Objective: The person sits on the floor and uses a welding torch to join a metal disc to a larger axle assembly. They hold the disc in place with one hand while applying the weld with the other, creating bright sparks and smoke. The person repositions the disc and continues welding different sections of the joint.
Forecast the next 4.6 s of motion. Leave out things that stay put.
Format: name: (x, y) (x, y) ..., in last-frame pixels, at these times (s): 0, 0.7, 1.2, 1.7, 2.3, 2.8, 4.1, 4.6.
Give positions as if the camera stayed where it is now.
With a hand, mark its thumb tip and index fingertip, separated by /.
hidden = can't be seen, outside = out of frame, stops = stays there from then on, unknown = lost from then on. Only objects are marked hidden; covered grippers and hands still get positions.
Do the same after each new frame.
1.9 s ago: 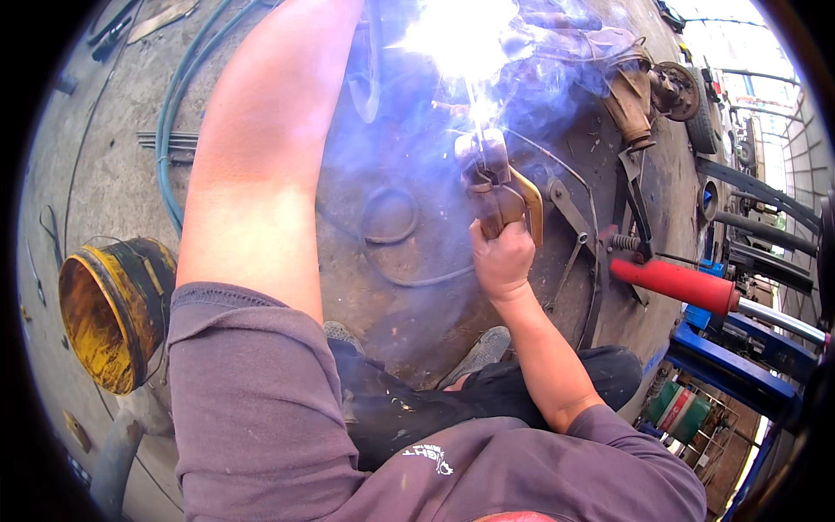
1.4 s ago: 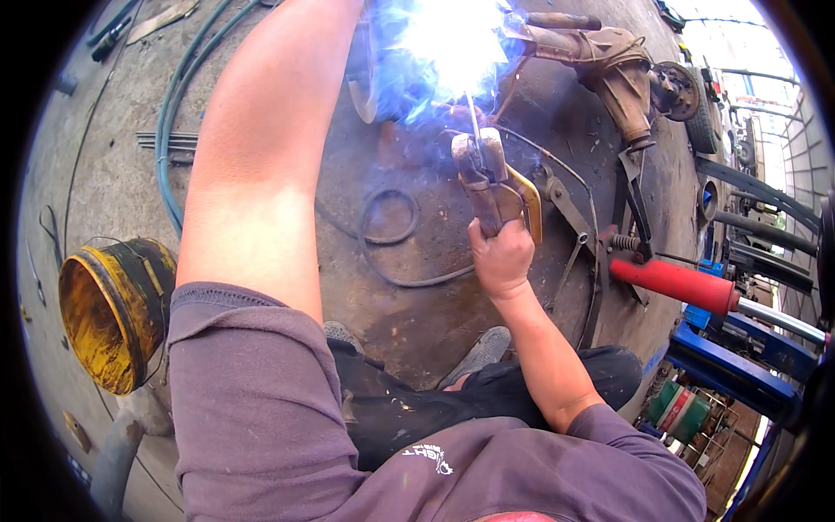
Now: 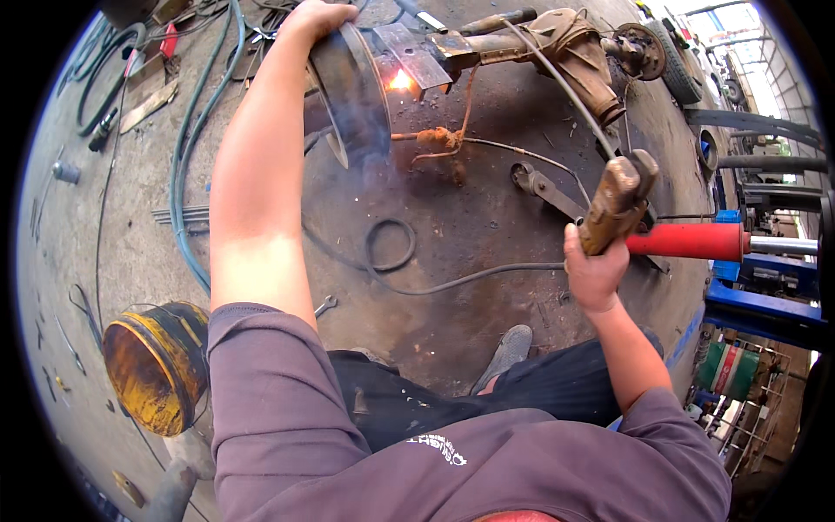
yellow welding electrode holder: (613, 209) (652, 316) (596, 391) hidden hidden hidden hidden hidden
long steel wrench: (573, 254) (573, 254) (573, 254) (573, 254) (576, 242) (432, 90) (406, 70) (412, 76)
left hand: (354, 19)/(338, 29) (292, 20)/(293, 23) (265, 21)/(262, 21) (331, 71)/(298, 49) (387, 98)/(354, 65) (394, 90)/(364, 61) stops
right hand: (571, 230)/(591, 214) (625, 317)/(635, 312) (572, 401)/(572, 403) (573, 339)/(580, 339) (571, 272)/(574, 279) (476, 126)/(477, 119) (445, 113)/(445, 111) (448, 126)/(447, 123)

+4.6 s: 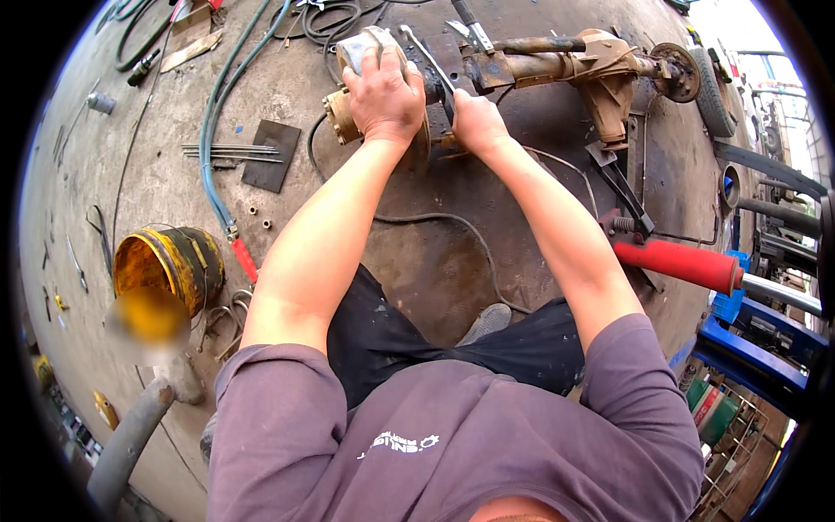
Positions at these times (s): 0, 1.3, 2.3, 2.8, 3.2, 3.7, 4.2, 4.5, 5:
long steel wrench: (432, 63) (435, 95) (461, 86) (474, 82) (465, 72) (496, 71) (443, 77) stops
left hand: (407, 71)/(387, 48) (408, 68)/(387, 47) (410, 62)/(387, 46) (407, 72)/(379, 48) (395, 66)/(368, 47) (395, 63)/(365, 44) (369, 42)/(342, 22) (359, 38)/(335, 20) (348, 40)/(327, 21)
right hand: (458, 110)/(459, 107) (456, 147)/(457, 134) (443, 59)/(447, 60) (489, 124)/(489, 125) (476, 117)/(476, 113) (501, 108)/(502, 104) (460, 119)/(462, 111) (450, 117)/(452, 109) (454, 116)/(454, 112)

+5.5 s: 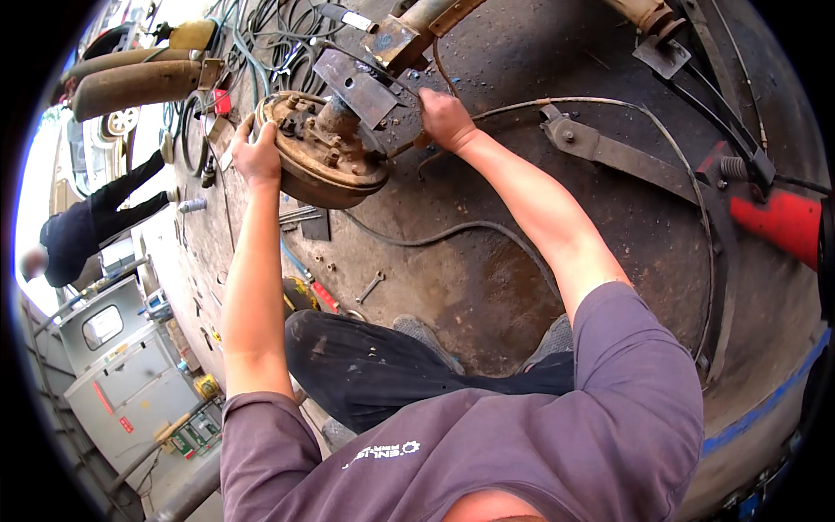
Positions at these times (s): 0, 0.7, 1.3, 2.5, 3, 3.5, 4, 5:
long steel wrench: (372, 69) (378, 73) (370, 72) (358, 74) (388, 117) (366, 98) (350, 87) (369, 98)
left hand: (269, 121)/(252, 114) (270, 121)/(253, 115) (271, 120)/(254, 114) (277, 105)/(266, 105) (276, 95)/(280, 97) (270, 98)/(277, 101) stops
right hand: (418, 109)/(422, 100) (426, 115)/(425, 112) (426, 109)/(424, 104) (410, 134)/(410, 116) (427, 150)/(444, 149) (421, 135)/(434, 128) (407, 116)/(416, 111) (421, 147)/(436, 144)

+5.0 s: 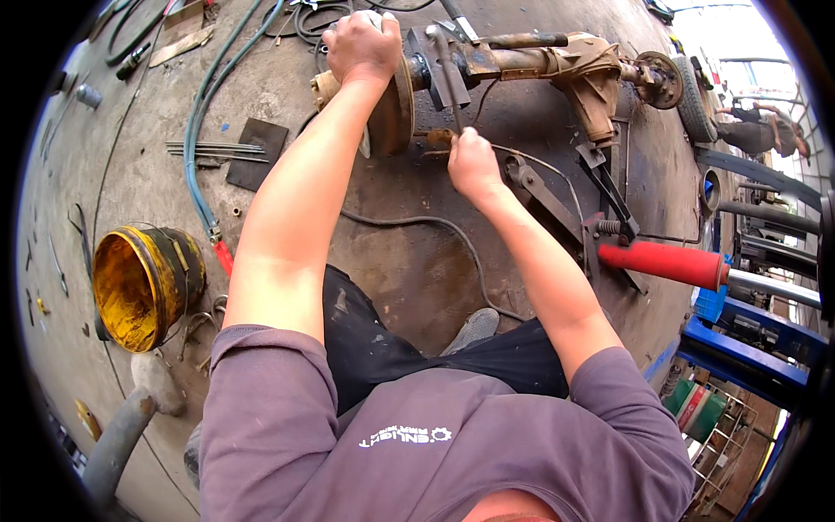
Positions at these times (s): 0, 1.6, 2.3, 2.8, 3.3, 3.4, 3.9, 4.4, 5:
yellow welding electrode holder: hidden (561, 371) (527, 386) (530, 394) (654, 351) (668, 330) (687, 244) (630, 153) (716, 75)
long steel wrench: (449, 84) (600, 264) (600, 340) stops
left hand: (388, 17)/(367, 21) (362, 23)/(327, 8) (331, 10)/(304, 1) (325, 8)/(301, 14) (337, 35)/(314, 34) (354, 50)/(320, 42) (385, 96)/(343, 78) (399, 113)/(364, 91) (397, 105)/(361, 86)
right hand: (455, 140)/(462, 144) (578, 293)/(580, 295) (535, 370)/(527, 374) (542, 385)/(533, 385) (632, 350)/(644, 340) (642, 330)/(655, 319) (656, 262)/(658, 249) (602, 189)/(605, 178) (641, 82)/(645, 80)

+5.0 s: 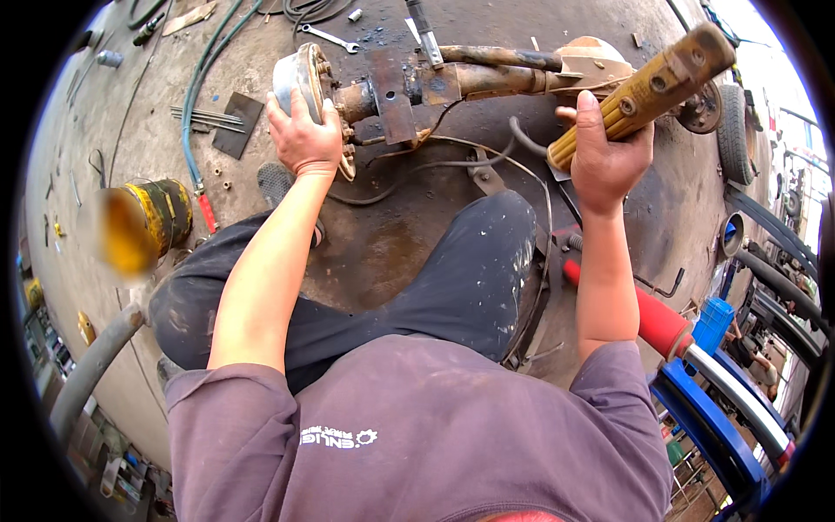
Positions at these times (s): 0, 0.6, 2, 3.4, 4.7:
yellow welding electrode holder: (642, 97) (506, 115) (473, 125) (466, 107) (472, 110)
right hand: (579, 97)/(598, 94) (502, 170)/(527, 160) (476, 176)/(504, 168) (482, 160)/(510, 154) (485, 166)/(510, 161)

